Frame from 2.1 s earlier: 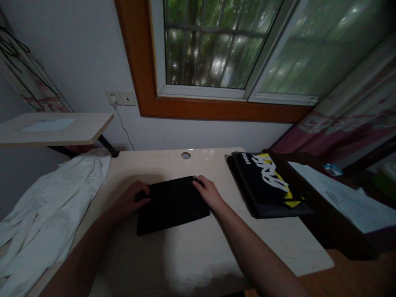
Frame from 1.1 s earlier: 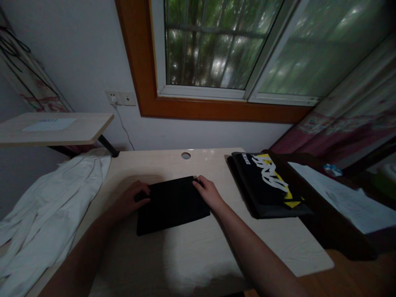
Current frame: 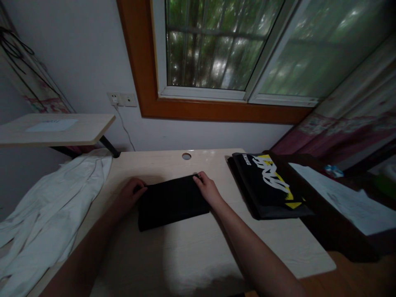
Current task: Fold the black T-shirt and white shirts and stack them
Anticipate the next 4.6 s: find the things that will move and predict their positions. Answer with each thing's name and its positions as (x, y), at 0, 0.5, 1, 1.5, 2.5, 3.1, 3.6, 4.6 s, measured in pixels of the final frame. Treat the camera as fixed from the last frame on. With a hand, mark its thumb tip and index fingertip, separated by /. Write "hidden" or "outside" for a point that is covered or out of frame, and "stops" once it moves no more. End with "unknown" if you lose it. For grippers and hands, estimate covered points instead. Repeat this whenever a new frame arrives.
plain black T-shirt: (173, 201) (172, 199) (172, 199) (168, 200) (164, 196) (158, 193) (163, 190) (166, 184)
left hand: (146, 187)/(143, 189) (142, 184)/(140, 187) (149, 196)/(157, 191) (158, 212)/(165, 193) (149, 195)/(154, 181) (138, 185)/(143, 179) (154, 207)/(159, 193) (162, 200)/(167, 192)
right hand: (194, 178)/(196, 180) (196, 181)/(197, 174) (196, 181)/(191, 175) (171, 206)/(167, 190) (180, 203)/(176, 193) (176, 215)/(170, 191) (177, 211)/(172, 188) (171, 191)/(169, 177)

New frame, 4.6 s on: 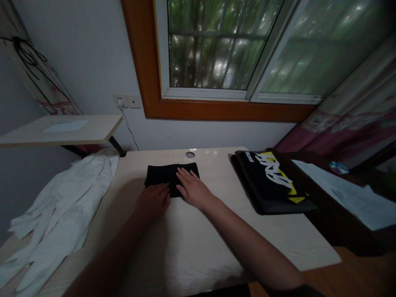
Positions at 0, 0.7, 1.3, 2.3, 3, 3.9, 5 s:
left hand: (168, 195)/(172, 188) (165, 192)/(164, 178) (150, 182)/(150, 170) (148, 183)/(149, 174) (160, 188)/(163, 177) (156, 188)/(159, 176) (162, 198)/(171, 182)
right hand: (177, 187)/(174, 174) (183, 178)/(183, 166) (198, 178)/(192, 170) (193, 183)/(187, 174) (184, 180)/(177, 171) (196, 175)/(194, 165) (198, 185)/(193, 181)

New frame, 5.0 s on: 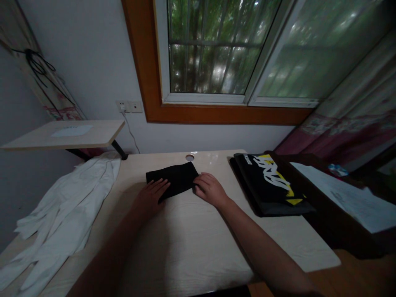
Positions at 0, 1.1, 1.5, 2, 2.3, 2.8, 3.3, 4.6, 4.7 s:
plain black T-shirt: (173, 180) (183, 196) (178, 188) (177, 189) (178, 190) (177, 190) (179, 190) (181, 198) (180, 197)
left hand: (162, 200)/(171, 184) (155, 184)/(153, 182) (157, 189)/(150, 173) (153, 189)/(151, 174) (158, 190)/(164, 181) (171, 201)/(171, 185) (165, 199)/(167, 183) (170, 206)/(175, 212) (163, 191)/(166, 194)
right hand: (197, 187)/(192, 184) (204, 173)/(206, 170) (198, 186)/(200, 164) (200, 183)/(200, 168) (206, 178)/(200, 169) (178, 184)/(178, 172) (205, 177)/(201, 173) (197, 186)/(193, 182) (195, 190)/(193, 182)

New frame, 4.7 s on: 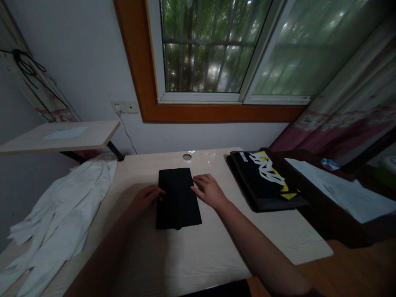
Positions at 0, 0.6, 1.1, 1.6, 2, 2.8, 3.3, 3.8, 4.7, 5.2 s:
plain black T-shirt: (178, 196) (179, 197) (179, 212) (175, 211) (187, 206) (241, 181) (263, 171) stops
left hand: (160, 191)/(164, 194) (156, 184)/(152, 175) (165, 189)/(153, 174) (160, 191)/(153, 173) (159, 190)/(155, 171) (160, 191)/(159, 174) (160, 194)/(163, 179) (161, 193)/(165, 182) (160, 194)/(166, 183) (136, 179)/(139, 175)
right hand: (193, 188)/(191, 181) (192, 188)/(191, 185) (188, 195)/(186, 192) (183, 197)/(179, 188) (195, 188)/(193, 179) unknown

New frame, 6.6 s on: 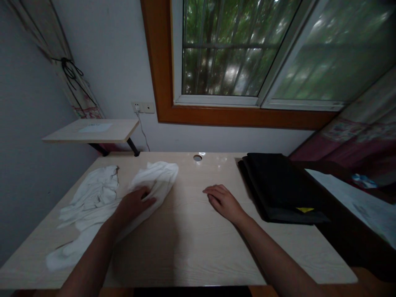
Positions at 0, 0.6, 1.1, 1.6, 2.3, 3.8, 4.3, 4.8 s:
white long-sleeved shirt: (133, 206) (170, 210) (185, 203) (190, 204) (194, 209) (193, 190) (195, 183) (196, 181)
left hand: (155, 198)/(150, 197) (181, 211)/(183, 207) (162, 199)/(163, 193) (179, 205)/(185, 189) (175, 190)/(181, 181) (143, 169)/(146, 173) unknown
right hand: (211, 196)/(203, 193) (205, 201)/(201, 195) (223, 189)/(218, 181) (220, 192)/(212, 179) (204, 204)/(203, 201) (180, 231)/(174, 213) (223, 173)/(225, 175) (230, 172)/(233, 170)

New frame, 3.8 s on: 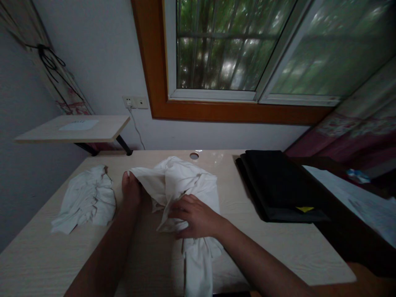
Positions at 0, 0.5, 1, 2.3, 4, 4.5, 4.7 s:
white long-sleeved shirt: (189, 194) (191, 186) (192, 186) (195, 184) (197, 199) (202, 212) (207, 205)
right hand: (175, 238)/(169, 218) (221, 173)/(223, 175) (229, 172)/(231, 169) (213, 187)/(208, 182) (204, 185)/(196, 186) unknown

